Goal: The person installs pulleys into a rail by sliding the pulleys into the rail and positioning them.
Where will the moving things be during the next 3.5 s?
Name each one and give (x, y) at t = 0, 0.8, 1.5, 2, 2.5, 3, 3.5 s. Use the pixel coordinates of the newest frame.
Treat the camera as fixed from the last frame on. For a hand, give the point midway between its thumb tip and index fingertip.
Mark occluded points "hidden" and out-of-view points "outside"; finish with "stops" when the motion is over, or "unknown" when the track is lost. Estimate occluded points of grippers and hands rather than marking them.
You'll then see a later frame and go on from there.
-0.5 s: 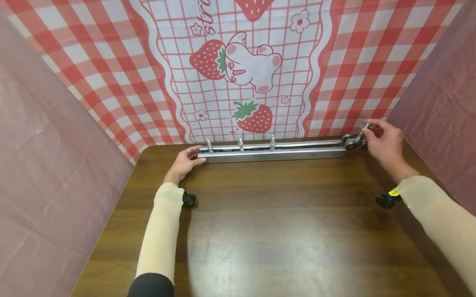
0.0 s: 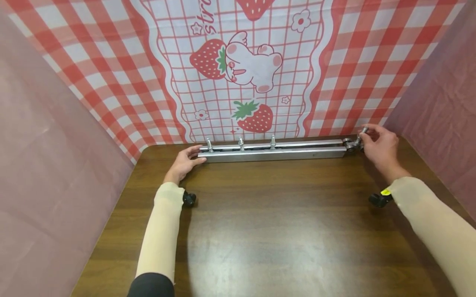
metal pulley with wheels and bolt: (355, 144) (352, 147) (340, 145) (326, 144) (311, 145) (307, 145) (304, 144)
right hand: (364, 130) (361, 132) (346, 133) (332, 134) (317, 136) (313, 135) (309, 136)

